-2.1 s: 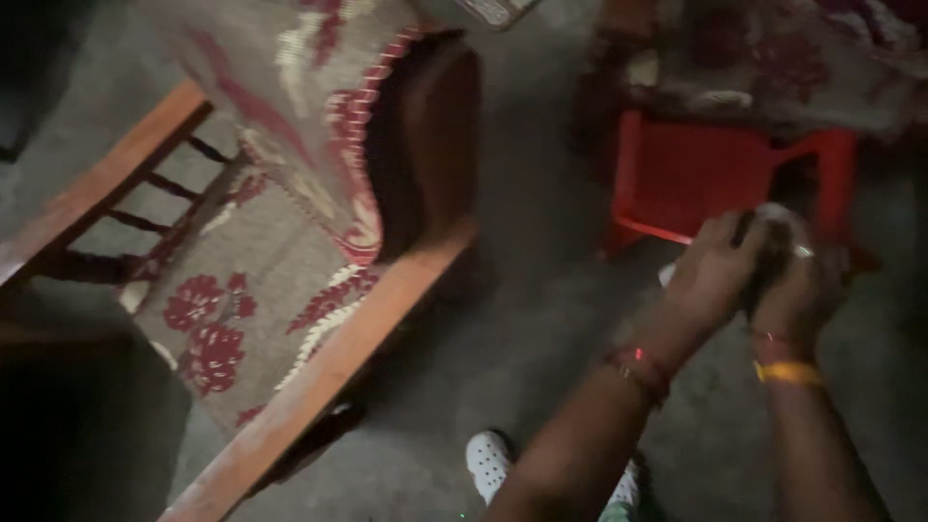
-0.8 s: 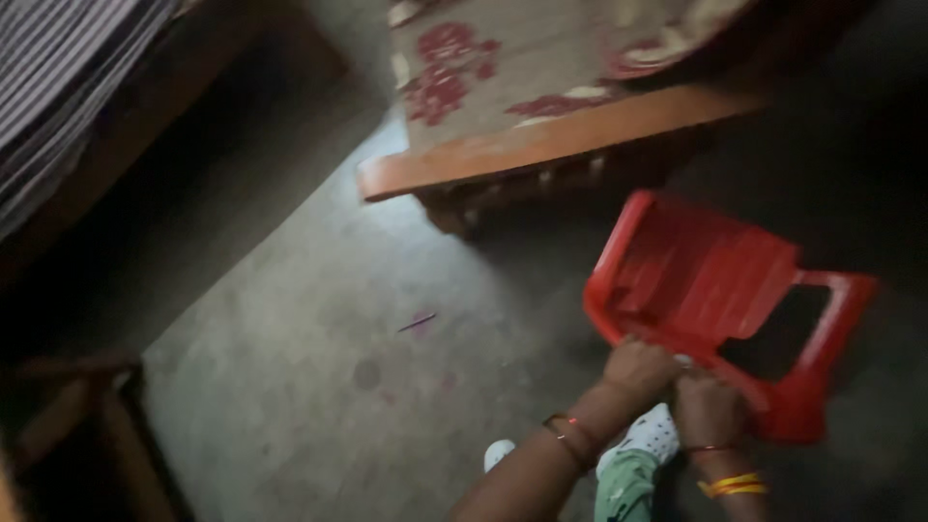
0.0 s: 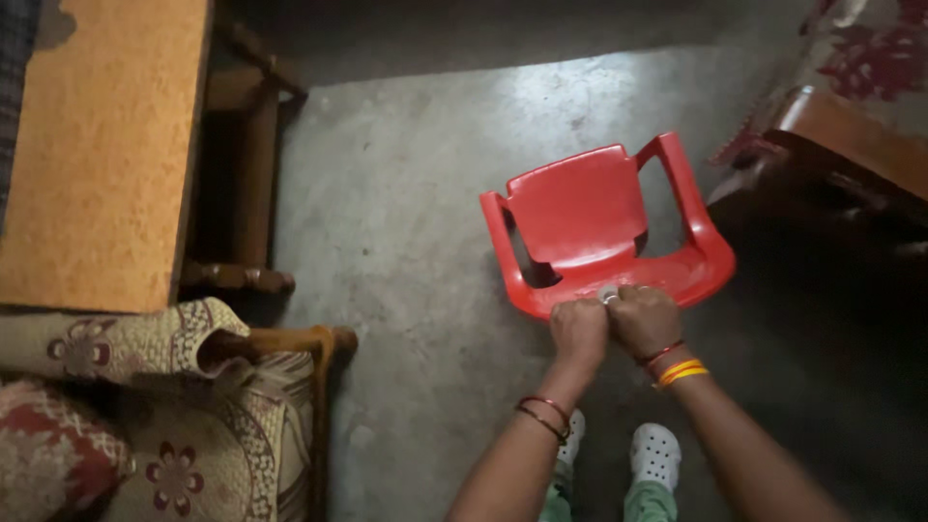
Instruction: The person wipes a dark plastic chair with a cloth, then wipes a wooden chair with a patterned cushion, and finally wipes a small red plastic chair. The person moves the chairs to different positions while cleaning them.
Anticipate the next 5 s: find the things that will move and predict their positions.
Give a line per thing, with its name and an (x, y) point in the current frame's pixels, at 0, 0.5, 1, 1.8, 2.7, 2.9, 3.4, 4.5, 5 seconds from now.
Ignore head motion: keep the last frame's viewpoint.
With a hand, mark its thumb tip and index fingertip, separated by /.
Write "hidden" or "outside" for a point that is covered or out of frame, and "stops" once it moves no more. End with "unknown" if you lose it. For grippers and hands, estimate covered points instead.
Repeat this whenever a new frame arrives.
small red plastic chair: (597, 235) (599, 240) (601, 238) (594, 224) (583, 261) (587, 261) (577, 246) (653, 50) (682, 33)
grey-white wiping cloth: (606, 296) (607, 304) (609, 302) (609, 287) (586, 333) (589, 337) (583, 310) (634, 116) (652, 109)
left hand: (595, 313)/(594, 316) (596, 314)/(594, 319) (598, 310)/(596, 315) (604, 302)/(602, 306) (577, 346)/(576, 348) (581, 353)/(580, 353) (577, 328)/(577, 331) (622, 124)/(619, 126) (642, 115)/(640, 114)
right hand: (610, 310)/(614, 307) (610, 315)/(614, 315) (614, 312)/(618, 312) (615, 298)/(619, 299) (590, 346)/(591, 341) (595, 352)/(594, 349) (591, 327)/(594, 326) (638, 127)/(640, 129) (655, 121)/(654, 117)

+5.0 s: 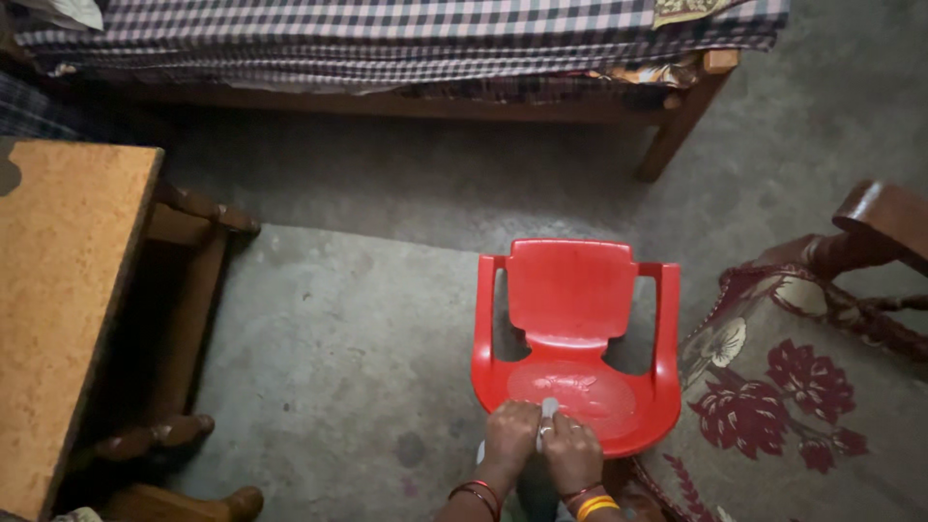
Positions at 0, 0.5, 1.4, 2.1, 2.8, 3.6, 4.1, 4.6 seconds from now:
small red plastic chair: (571, 338) (558, 325) outside outside outside outside outside outside
grey-white wiping cloth: (548, 413) (542, 395) outside outside outside outside outside outside
left hand: (538, 419)/(536, 417) (532, 399)/(531, 396) outside outside outside outside outside outside
right hand: (550, 429)/(551, 422) (546, 407)/(545, 400) outside outside outside outside outside outside

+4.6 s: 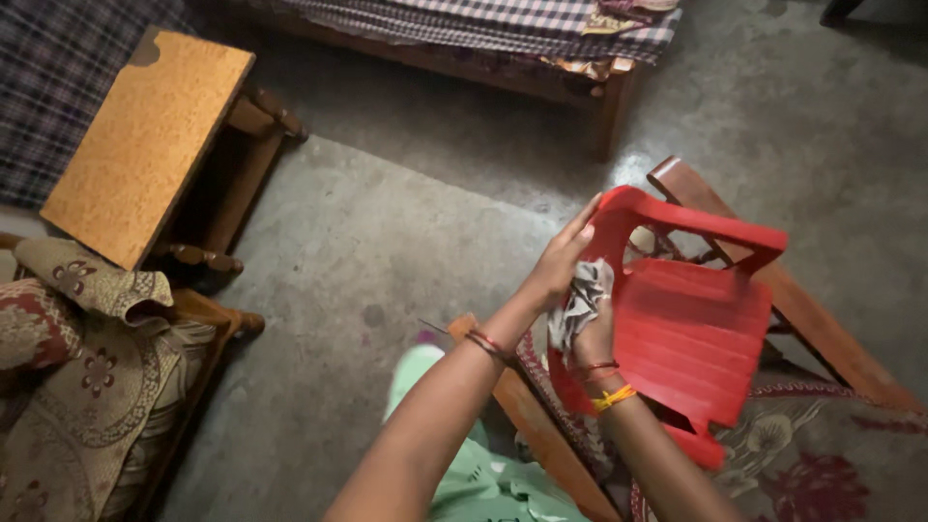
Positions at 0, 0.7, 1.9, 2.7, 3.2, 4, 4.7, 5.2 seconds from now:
small red plastic chair: (676, 319) (661, 339) (632, 298) (624, 305) (625, 308) (615, 308) (626, 318) (630, 328)
grey-white wiping cloth: (581, 300) (607, 280) (565, 334) (621, 213) (625, 193) (709, 236) (611, 238) (598, 228)
left hand: (589, 229)/(598, 199) (598, 243)/(592, 217) (584, 181)/(589, 182) (581, 191)/(589, 194) (572, 203)/(576, 200) (570, 199)/(578, 194) (571, 208)/(590, 216) (574, 213)/(594, 220)
right hand: (592, 287)/(578, 271) (593, 259)/(587, 254) (583, 299)/(563, 293) (608, 227)/(578, 209) (595, 210)/(627, 187) (703, 192)/(688, 192) (603, 228)/(602, 211) (577, 261)/(587, 234)

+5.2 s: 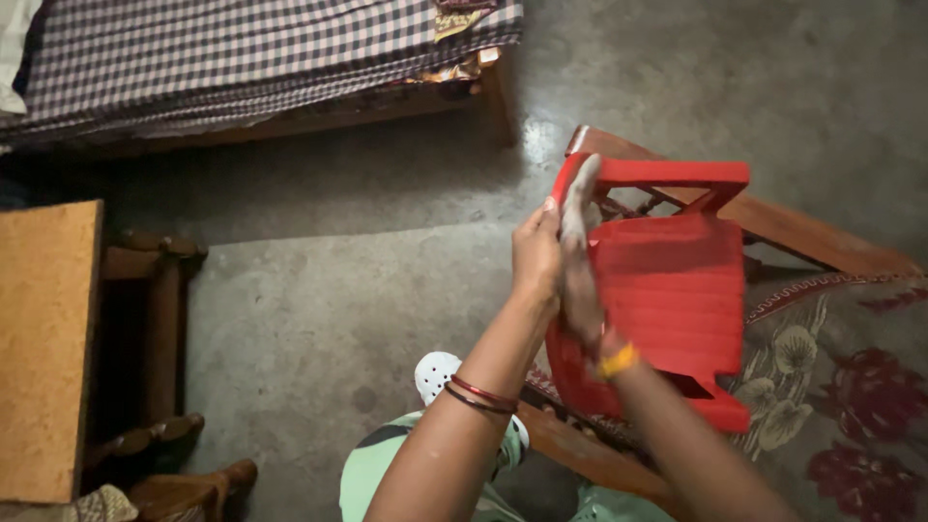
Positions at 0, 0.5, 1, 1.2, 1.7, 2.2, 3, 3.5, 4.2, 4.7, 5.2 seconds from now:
small red plastic chair: (652, 290) (653, 290) (642, 314) (636, 312) (649, 298) (607, 274) (603, 262) (603, 245) (611, 261) (554, 251) (554, 240)
grey-white wiping cloth: (580, 206) (555, 202) (556, 186) (564, 189) (701, 168) (682, 230) (646, 283) (653, 255) (672, 272) (685, 284) (673, 226)
left hand: (550, 200)/(570, 199) (569, 197)/(599, 201) (602, 247)/(604, 216) (582, 253)/(588, 205) (584, 263)/(588, 206) (527, 232)/(511, 189) (537, 216)/(523, 178) (559, 190)/(560, 167) (690, 267)/(678, 225) (665, 237)/(649, 197) (661, 233)/(643, 193)
right hand: (575, 246)/(570, 216) (562, 245)/(572, 198) (579, 187)/(572, 178) (567, 190)/(567, 187) (706, 159)/(715, 178) (667, 214)/(666, 223) (636, 329)/(631, 289) (616, 295)/(618, 250) (645, 327)/(645, 290) (695, 271)/(708, 266) (672, 223)/(663, 212)

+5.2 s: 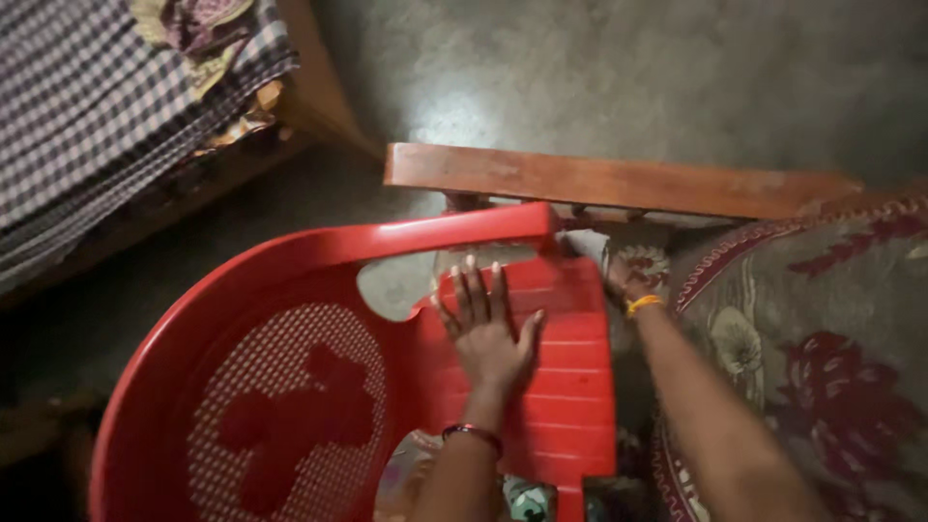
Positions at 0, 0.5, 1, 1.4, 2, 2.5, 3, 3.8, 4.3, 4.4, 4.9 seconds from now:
small red plastic chair: (399, 377) (399, 361) (380, 392) (388, 395) (425, 370) (280, 451) outside (283, 468) (291, 417) (257, 428) (178, 512)
grey-white wiping cloth: (587, 249) (571, 244) (515, 236) (380, 241) (99, 365) (76, 510) outside outside (558, 444) (578, 484) (553, 449)
left hand: (541, 312)/(494, 264) (536, 300)/(487, 253) (530, 310)/(481, 263) (532, 312)/(491, 268) (518, 311)/(485, 277) (503, 509)/(491, 484) outside (105, 468)/(88, 434) outside outside outside
right hand: (583, 247)/(570, 234) (618, 221)/(604, 221) (519, 214)/(546, 225) (332, 243)/(364, 248) (36, 341)/(74, 338) outside outside outside/(431, 509) (519, 492)/(527, 471) (539, 497)/(547, 474) (534, 454)/(544, 425)

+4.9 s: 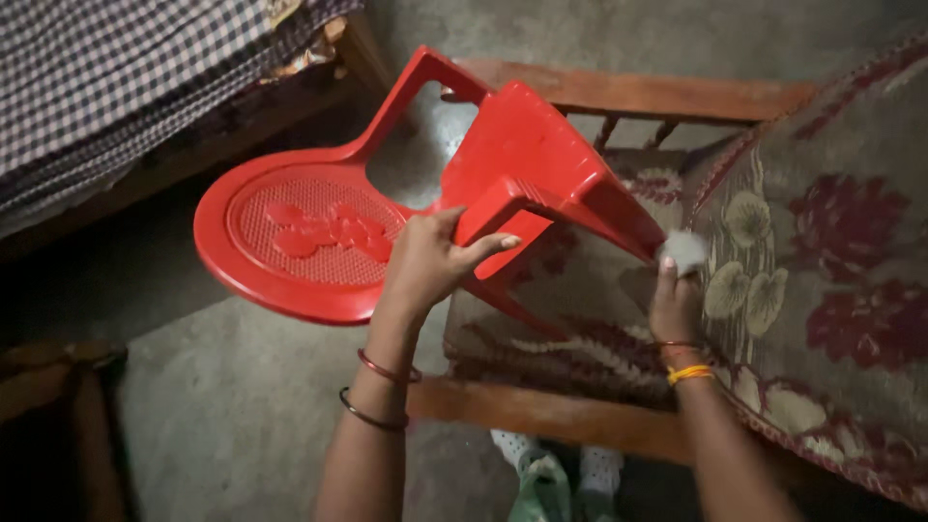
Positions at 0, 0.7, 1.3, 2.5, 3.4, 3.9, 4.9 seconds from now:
small red plastic chair: (428, 210) (431, 216) (425, 206) (519, 223) (505, 215) (498, 222) (610, 230)
grey-white wiping cloth: (682, 254) (630, 207) (533, 274) (646, 190) (662, 168) (714, 214) (784, 75)
left hand: (519, 238)/(481, 232) (573, 167)/(514, 211) (522, 124)/(480, 189) (415, 216)/(420, 224) (403, 211)/(400, 220) (394, 198)/(393, 211) (661, 98)/(602, 67)
right hand: (669, 251)/(668, 244) (588, 211)/(582, 195) (538, 287)/(550, 262) (596, 209)/(590, 185) (543, 199)/(574, 191) (726, 185)/(726, 178) (749, 60)/(728, 81)

